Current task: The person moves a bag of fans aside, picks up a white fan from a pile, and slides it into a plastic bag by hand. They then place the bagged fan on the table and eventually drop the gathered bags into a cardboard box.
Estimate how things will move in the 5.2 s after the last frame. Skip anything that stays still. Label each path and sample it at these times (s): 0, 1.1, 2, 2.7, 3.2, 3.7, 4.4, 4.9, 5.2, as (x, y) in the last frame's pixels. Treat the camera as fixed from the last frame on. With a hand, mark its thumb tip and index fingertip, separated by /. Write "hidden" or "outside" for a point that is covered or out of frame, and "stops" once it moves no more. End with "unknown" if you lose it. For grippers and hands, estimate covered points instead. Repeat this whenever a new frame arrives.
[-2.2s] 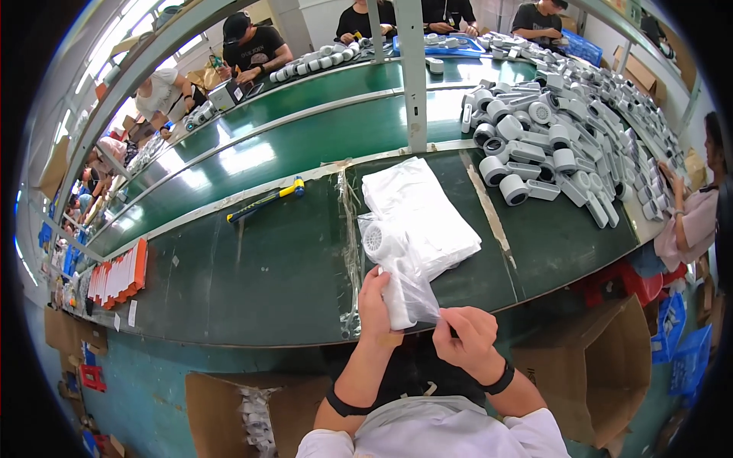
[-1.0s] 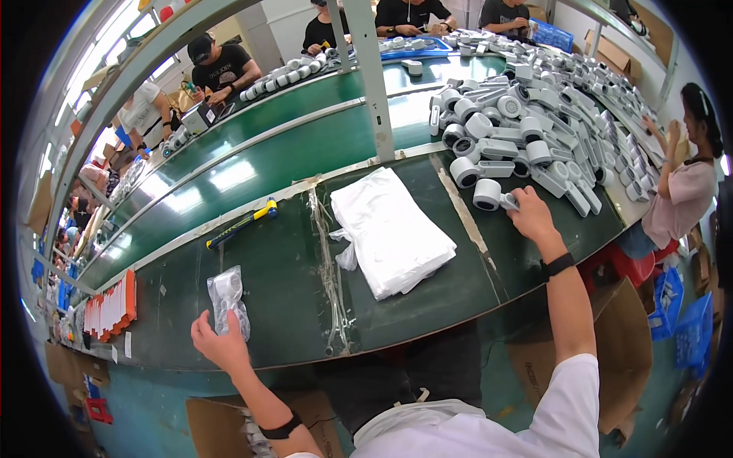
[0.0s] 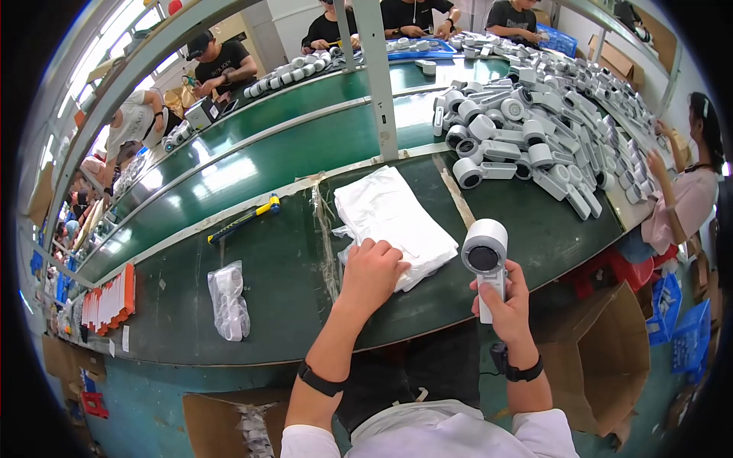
white handheld fan: (487, 266) (490, 255) (504, 303) (455, 298) (442, 289) (447, 282) (357, 286) (176, 316) (204, 310)
clear plastic bag: hidden hidden (447, 268) (419, 275) (439, 284) (447, 280) (360, 284) (177, 316) (204, 309)
left hand: (403, 265)/(396, 262) (405, 261)/(412, 258) (447, 282)/(441, 273) (413, 289)/(415, 282) (453, 325)/(458, 315) (436, 317)/(429, 305) (358, 282)/(372, 273) (195, 328)/(173, 324) (213, 327)/(198, 324)
right hand: (483, 285)/(490, 260) (457, 274)/(472, 263) (496, 326)/(493, 311) (461, 310)/(451, 277) (448, 305)/(456, 264) (459, 281)/(442, 277) (424, 319)/(423, 318) stops

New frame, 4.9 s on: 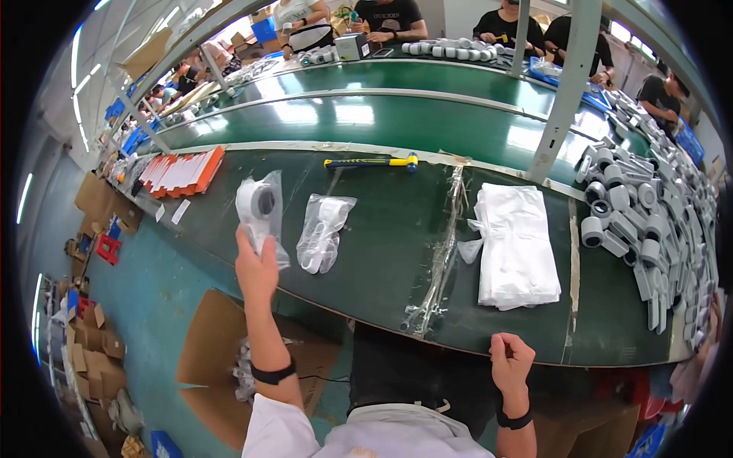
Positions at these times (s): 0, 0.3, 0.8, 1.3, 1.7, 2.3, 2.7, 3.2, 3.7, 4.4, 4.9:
white handheld fan: (261, 218) (288, 225) (308, 226) stops
white handheld fan: (602, 237) (602, 237) (602, 237) (602, 237) (603, 247) (585, 329) (573, 324) (556, 325) (524, 334) (526, 322) (533, 317)
clear plastic bag: (262, 219) (288, 224) (308, 226) stops
clear plastic bag: hidden hidden hidden hidden hidden hidden hidden (527, 287) (523, 296) (529, 311) (530, 321)
left hand: (273, 238)/(251, 223) (287, 244)/(273, 234) (310, 246)/(303, 231) (405, 281)/(403, 264) (410, 278)/(409, 263) (512, 294)/(512, 285) (516, 278)/(514, 275) (523, 286)/(522, 284) (514, 291)/(513, 290) (524, 343)/(528, 339) (511, 314)/(509, 295)
right hand: (495, 337)/(494, 338) (498, 337)/(496, 339) (498, 342)/(501, 337) (606, 258)/(617, 238) (600, 268)/(609, 256) (566, 341)/(574, 328) (553, 338)/(563, 325) (533, 340)/(548, 324) (516, 355)/(536, 316) (520, 335)/(530, 314) (533, 329)/(533, 311)

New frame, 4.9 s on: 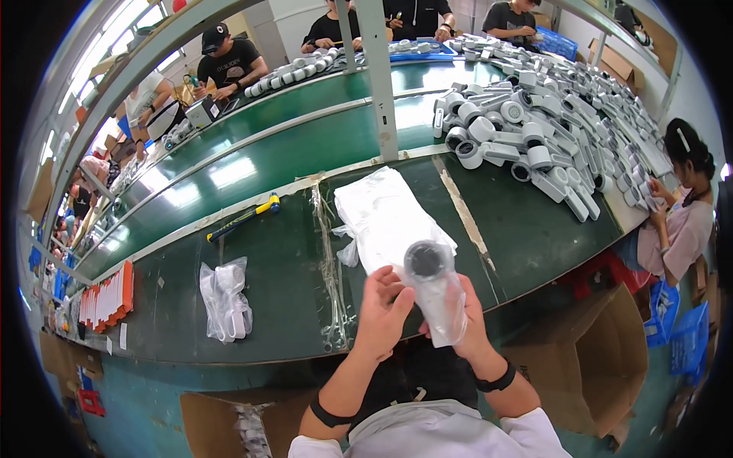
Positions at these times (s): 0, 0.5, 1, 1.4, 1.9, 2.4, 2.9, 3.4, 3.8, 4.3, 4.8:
white handheld fan: (434, 284) (387, 293) (362, 283) (361, 274) (383, 261) (382, 265) (302, 286) (196, 312) (200, 308) stops
clear plastic bag: (435, 289) (387, 273) (361, 279) (361, 272) (383, 261) (381, 265) (300, 284) (196, 311) stops
left hand: (413, 291)/(406, 275) (385, 287)/(402, 292) (360, 277)/(367, 263) (368, 279)/(368, 266) (393, 287)/(385, 267) (367, 277)/(374, 257) (300, 323)/(301, 282) (204, 327)/(193, 320) (214, 310)/(197, 300) (390, 283)/(387, 271) (395, 286)/(394, 272)
right hand: (442, 294)/(437, 277) (431, 284)/(437, 278) (433, 319)/(433, 315) (405, 311)/(416, 298) (411, 296)/(418, 292) (401, 334)/(407, 333) (414, 322)/(418, 324) (401, 320)/(409, 322) (397, 319)/(403, 322) (512, 216)/(514, 214) (555, 176)/(557, 154)

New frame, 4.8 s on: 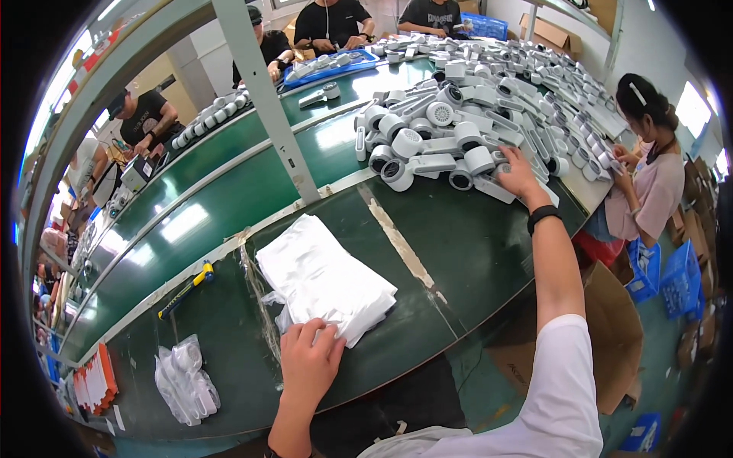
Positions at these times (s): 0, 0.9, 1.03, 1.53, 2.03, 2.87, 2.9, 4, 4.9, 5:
white handheld fan: hidden (450, 194) (462, 178) (398, 356) (370, 349) (367, 343) (367, 343) (362, 357) (349, 343) (332, 346)
clear plastic bag: hidden hidden hidden (337, 318) (333, 333) (336, 335) (336, 336) (339, 339) (338, 333) (310, 326)
left hand: (338, 344)/(331, 332) (343, 328)/(338, 322) (339, 326)/(336, 324) (338, 318)/(336, 313) (330, 324)/(329, 321) (358, 359)/(354, 357) (358, 358)/(354, 357) (343, 340)/(337, 336) (325, 345)/(312, 334) (302, 347)/(295, 339)
right hand: (496, 171)/(495, 147) (463, 201)/(467, 185) (469, 198)/(474, 183) (411, 367)/(405, 352) (385, 352)/(376, 322) (382, 352)/(382, 312) (383, 354)/(383, 312) (373, 368)/(378, 324) (361, 356)/(359, 315) (349, 357)/(341, 318)

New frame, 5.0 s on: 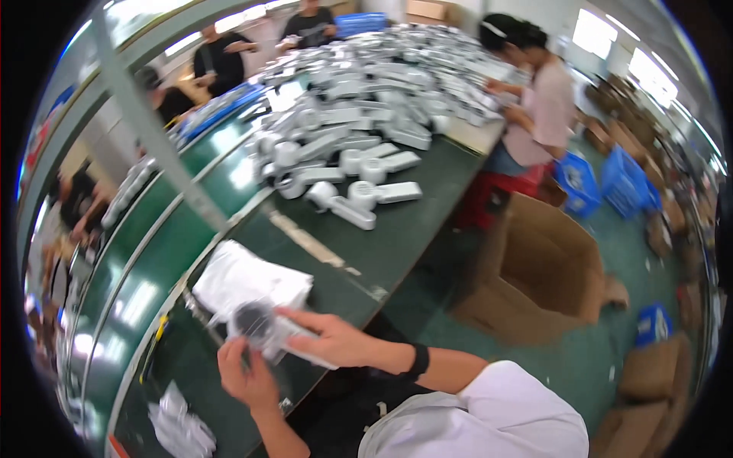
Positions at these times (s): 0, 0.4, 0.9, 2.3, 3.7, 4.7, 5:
white handheld fan: (273, 332) (286, 306) (294, 320) (235, 378) (172, 448) stops
white handheld fan: (383, 194) (383, 194) (383, 194) (383, 194) (383, 194) (414, 178) (412, 241)
clear plastic bag: (254, 324) (269, 297) (291, 321) (231, 370) (172, 448) stops
left hand: (255, 345)/(245, 338) (278, 343)/(275, 343) (299, 362)/(286, 354) (239, 382)/(231, 370) (195, 432)/(177, 428) (307, 340)/(293, 326) (291, 330)/(287, 326)
right hand: (292, 340)/(279, 310) (295, 323)/(294, 290) (313, 310)/(300, 313) (276, 384)/(277, 379) (308, 374)/(308, 372) (419, 202)/(420, 178) (394, 269)/(391, 249)

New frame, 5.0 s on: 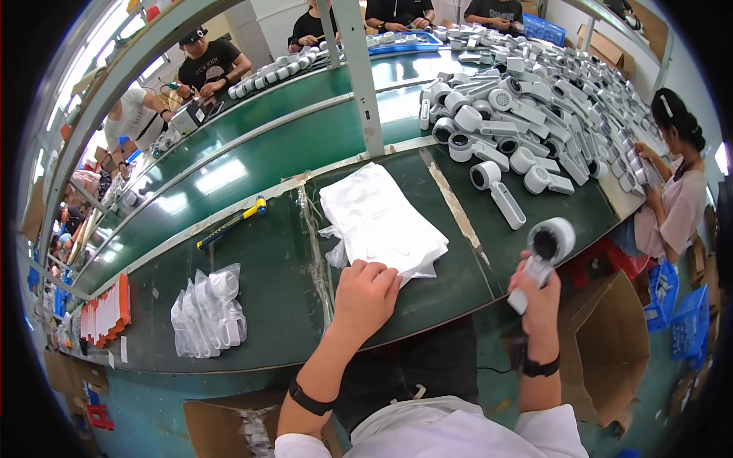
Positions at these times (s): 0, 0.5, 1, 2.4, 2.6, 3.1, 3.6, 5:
white handheld fan: (543, 259) (455, 269) (469, 272) (470, 308) (456, 308) (452, 311) (424, 309) (481, 279)
clear plastic bag: (401, 254) (401, 265) (398, 284) (445, 316) (441, 312) (433, 313) (390, 311) (442, 297)
left hand: (397, 280)/(395, 275) (412, 288)/(416, 281) (369, 275)/(371, 267) (439, 269)/(453, 273) (427, 262)/(443, 267) (427, 279)/(431, 275) (373, 272)/(381, 270) (423, 269)/(442, 266)
right hand: (518, 274)/(521, 255) (420, 289)/(427, 277) (435, 289)/(442, 275) (479, 315)/(471, 313) (456, 307)/(450, 308) (452, 311)/(452, 294) (435, 328)/(445, 275) (450, 308)/(461, 284)

